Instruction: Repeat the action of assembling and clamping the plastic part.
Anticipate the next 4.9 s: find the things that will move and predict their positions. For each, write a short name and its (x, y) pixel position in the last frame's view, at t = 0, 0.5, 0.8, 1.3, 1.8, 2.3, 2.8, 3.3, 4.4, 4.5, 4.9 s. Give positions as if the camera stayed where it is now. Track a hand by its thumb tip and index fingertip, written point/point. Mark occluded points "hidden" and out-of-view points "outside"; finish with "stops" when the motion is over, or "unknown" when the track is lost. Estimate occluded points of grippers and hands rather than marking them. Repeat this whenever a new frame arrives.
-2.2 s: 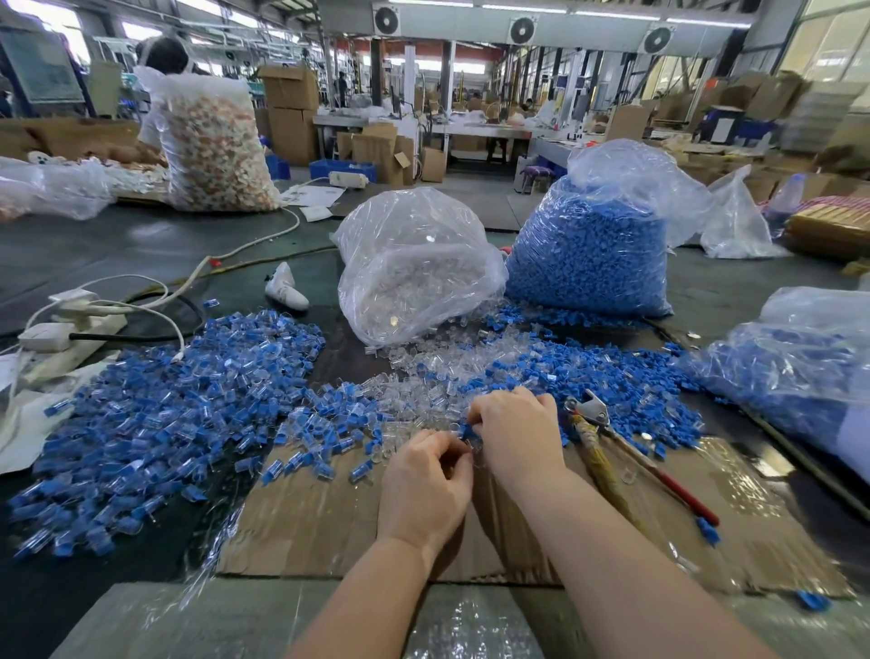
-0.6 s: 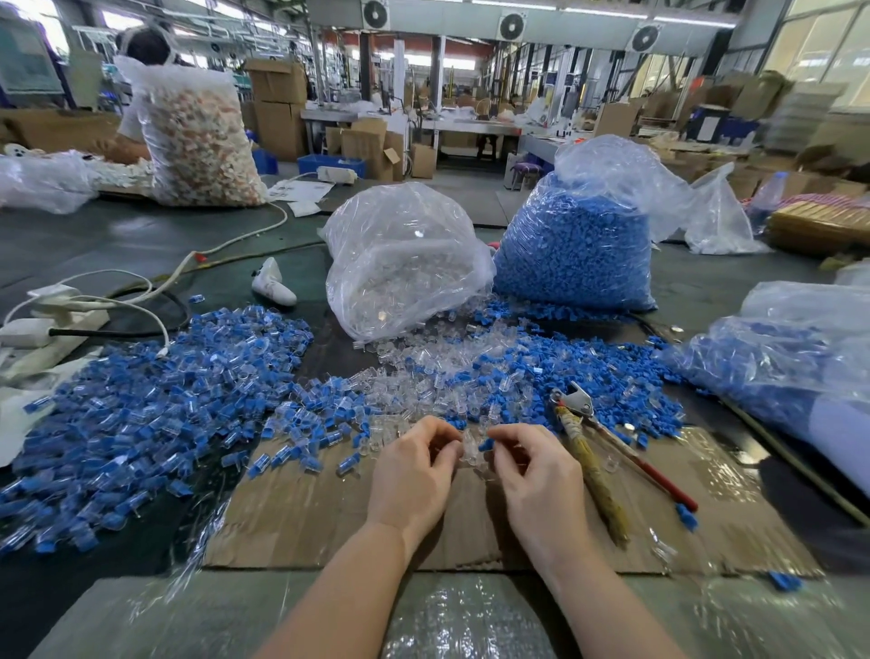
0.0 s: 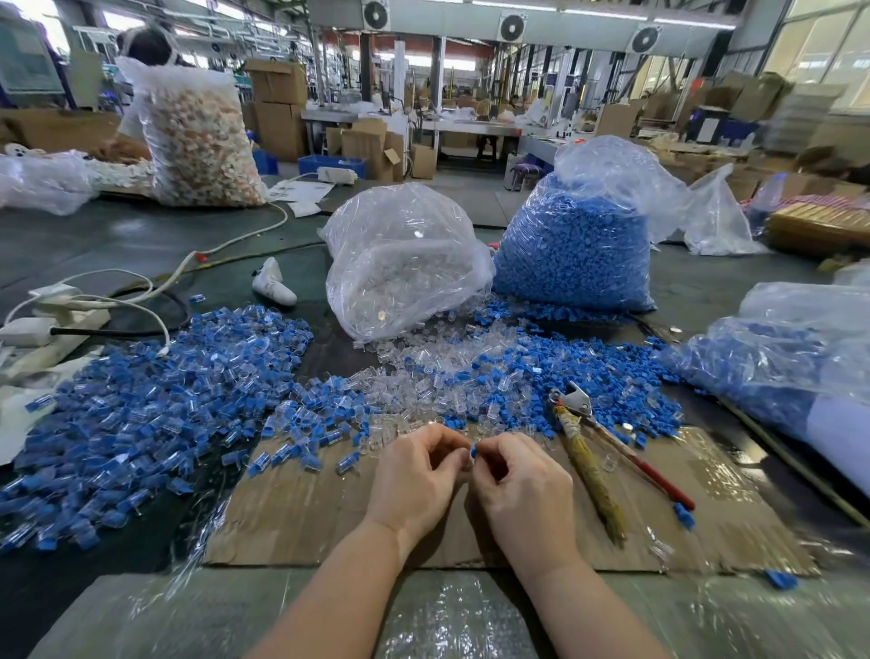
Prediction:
pliers with red and taped yellow handles: (601, 448) (601, 448) (601, 448) (601, 448) (601, 448) (601, 448) (601, 448) (597, 440) (497, 466) stops
small blue plastic insert: (472, 452) (469, 449) (469, 448) (471, 447) (472, 449) (473, 450) (468, 446) (457, 426) (441, 412) stops
left hand: (465, 452)/(476, 449) (465, 446)/(470, 441) (465, 445)/(470, 440) (466, 446)/(472, 439) (466, 447)/(473, 443) (468, 448)/(475, 444) (466, 446)/(468, 441) (455, 426)/(457, 424) (435, 400)/(437, 404) stops
right hand: (472, 463)/(476, 461) (474, 455)/(466, 441) (474, 450)/(463, 436) (471, 450)/(466, 441) (468, 455)/(462, 439) (468, 453)/(464, 441) (500, 441)/(504, 411) (577, 436)/(601, 435) (497, 482)/(480, 475) (494, 480)/(481, 475) (497, 470)/(495, 479)

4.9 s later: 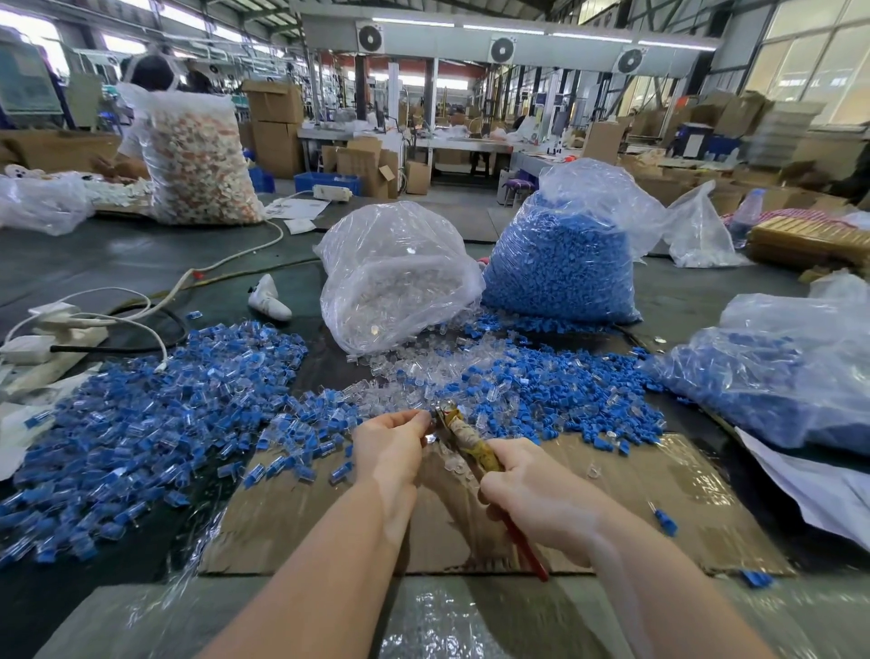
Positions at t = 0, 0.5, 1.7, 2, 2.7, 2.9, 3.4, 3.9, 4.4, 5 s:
pliers with red and taped yellow handles: (487, 472) (544, 449) (590, 460) stops
small blue plastic insert: hidden hidden hidden hidden hidden hidden (490, 447) (478, 453) (465, 454) (464, 460)
left hand: (429, 415)/(432, 416) (353, 401)/(356, 393) (467, 459)/(469, 441) (468, 466)/(462, 439) (456, 456)/(458, 447) (453, 459)/(455, 438) (452, 460)/(459, 443) (458, 467)/(459, 428) (452, 465)/(457, 453) (457, 464)/(461, 458)
right hand: (482, 478)/(480, 487) (531, 462)/(539, 425) (630, 438)/(610, 412) (635, 442)/(621, 413) (485, 449)/(483, 432) (487, 454)/(482, 448) (491, 454)/(485, 441) (490, 460)/(482, 455) (474, 458)/(478, 468) (465, 465)/(475, 477)

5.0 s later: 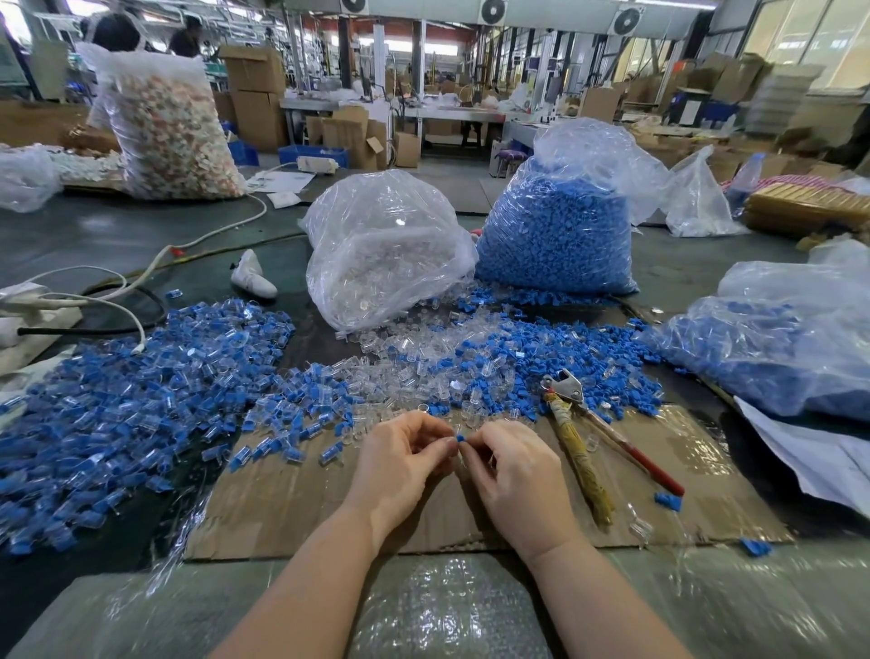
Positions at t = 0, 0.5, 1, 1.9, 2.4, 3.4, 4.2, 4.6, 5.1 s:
pliers with red and taped yellow handles: (593, 435) (593, 435) (593, 435) (523, 423) (498, 458) (501, 452) (603, 411) (604, 403) (620, 419)
small blue plastic insert: (459, 438) (458, 439) (456, 439) (447, 406) (438, 400) (443, 404) hidden hidden hidden
left hand: (453, 442)/(457, 436) (448, 439)/(455, 431) (450, 440)/(451, 432) (443, 409)/(443, 410) (428, 405)/(430, 404) (433, 408)/(436, 403) (371, 404)/(376, 374) (487, 440)/(493, 410) (489, 448)/(477, 429)
right hand: (461, 443)/(472, 455) (447, 448)/(448, 428) (480, 436)/(482, 409) (506, 419)/(521, 452) (496, 469)/(492, 472) (480, 445)/(497, 472) (581, 411)/(604, 381) (577, 395)/(585, 365) (543, 395)/(537, 397)

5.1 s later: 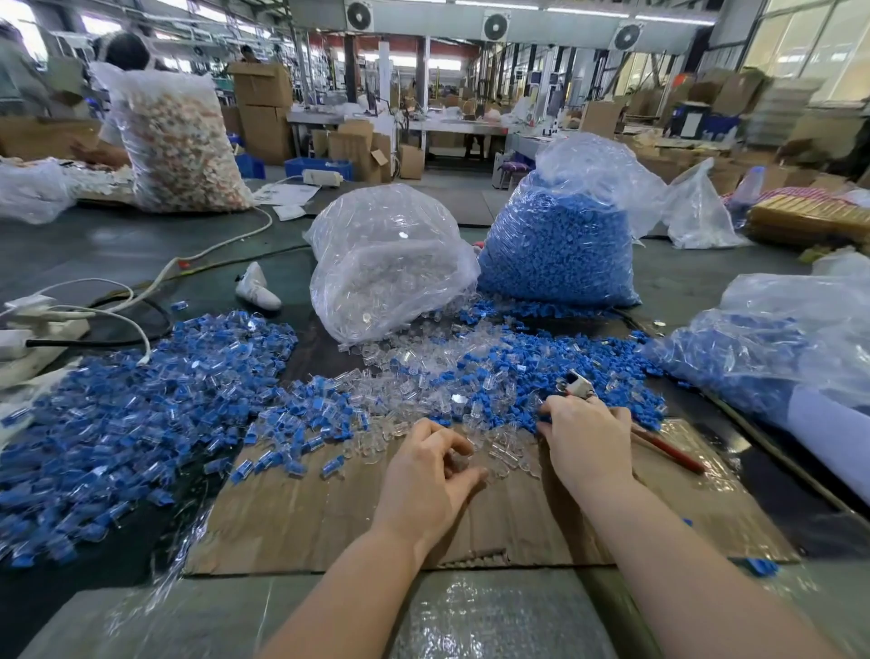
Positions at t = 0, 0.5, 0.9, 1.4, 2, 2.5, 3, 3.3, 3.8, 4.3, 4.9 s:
pliers with red and taped yellow handles: (625, 432) (625, 432) (625, 432) (625, 432) (625, 432) (625, 432) (606, 428) (606, 430) (592, 430) (588, 432) (549, 411)
small blue plastic insert: hidden hidden (479, 439) (470, 451) (469, 452) (469, 454) (466, 452) (466, 448) (464, 446) (464, 445) (453, 421)
left hand: (490, 463)/(478, 444) (455, 436)/(460, 422) (451, 441)/(457, 431) (460, 450)/(464, 441) (459, 449)/(468, 442) (463, 450)/(470, 442) (460, 449)/(464, 441) (459, 447)/(463, 438) (459, 446)/(463, 438) (458, 442)/(460, 436) (449, 426)/(450, 419)
right hand: (544, 410)/(539, 411) (524, 408)/(522, 411) (488, 446)/(490, 453) (475, 460)/(485, 468) (463, 464)/(462, 437) (461, 464)/(461, 442) (586, 418)/(619, 393) (598, 429)/(617, 429) (576, 423)/(608, 414) (577, 449)/(597, 426) (530, 423)/(541, 427)

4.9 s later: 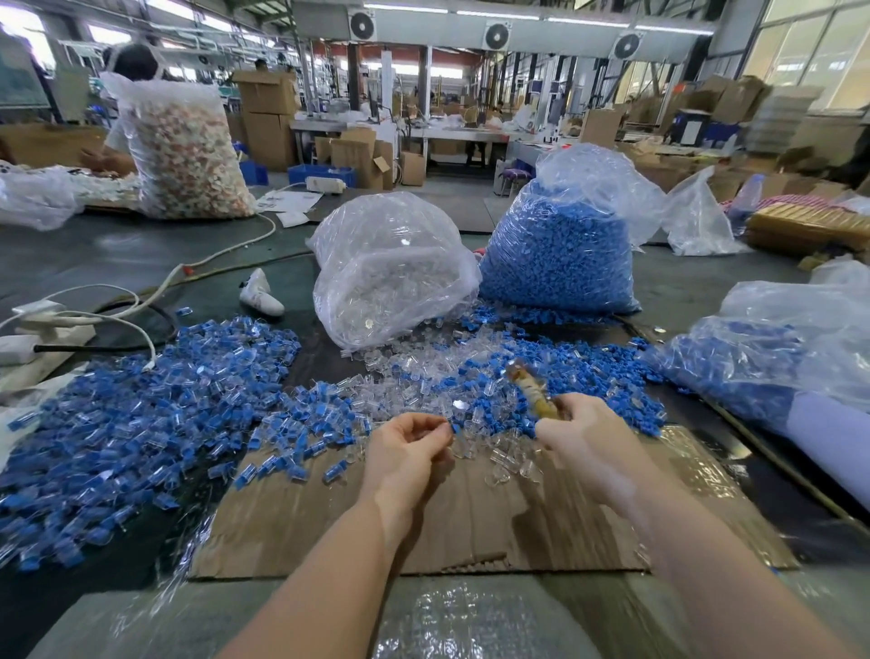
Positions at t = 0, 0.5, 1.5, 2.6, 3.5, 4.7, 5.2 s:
pliers with red and taped yellow handles: (549, 417) (507, 470) (502, 471) (617, 435) (635, 446) stops
small blue plastic insert: (454, 427) (447, 412) (442, 412) hidden hidden hidden hidden
left hand: (450, 431)/(451, 424) (439, 415)/(441, 412) (434, 415)/(434, 412) (392, 423)/(398, 397) (465, 453)/(472, 425) (459, 451)/(462, 419) (464, 456)/(472, 445)
right hand: (531, 429)/(541, 433) (510, 483)/(514, 483) (510, 491)/(502, 483) (595, 434)/(617, 399) (528, 413)/(524, 414) (486, 465)/(477, 454) (477, 467)/(478, 464)

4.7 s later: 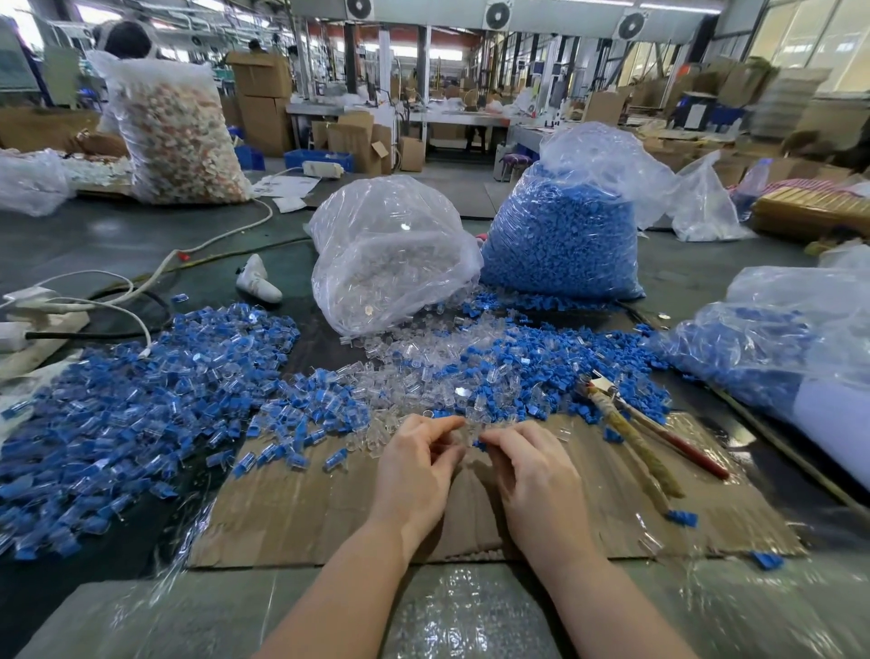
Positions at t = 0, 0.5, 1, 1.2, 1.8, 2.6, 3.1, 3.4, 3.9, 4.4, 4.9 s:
pliers with red and taped yellow handles: (642, 433) (642, 433) (642, 433) (642, 433) (642, 433) (634, 423) (606, 424) (520, 453) (511, 463) (510, 461) (518, 446)
small blue plastic insert: (480, 443) (475, 449) (473, 446) (473, 445) (476, 446) (473, 441) (462, 423) (450, 407) (447, 406) (447, 407) (441, 395)
left hand: (462, 439)/(465, 406) (467, 444)/(475, 433) (466, 443)/(474, 433) (465, 442)/(473, 429) (468, 441)/(479, 434) (467, 440)/(471, 434) (456, 428)/(459, 418) (446, 411)/(447, 405) (440, 406)/(440, 400) (441, 405)/(438, 400) (430, 395)/(430, 392)
right hand: (490, 452)/(481, 442) (480, 455)/(481, 452) (479, 449)/(478, 449) (477, 457)/(481, 452) (461, 458)/(468, 438) (601, 409)/(646, 401) (585, 420)/(609, 431) (507, 462)/(518, 471) (503, 476)/(504, 478) (506, 473)/(509, 475) (497, 461)/(502, 464)

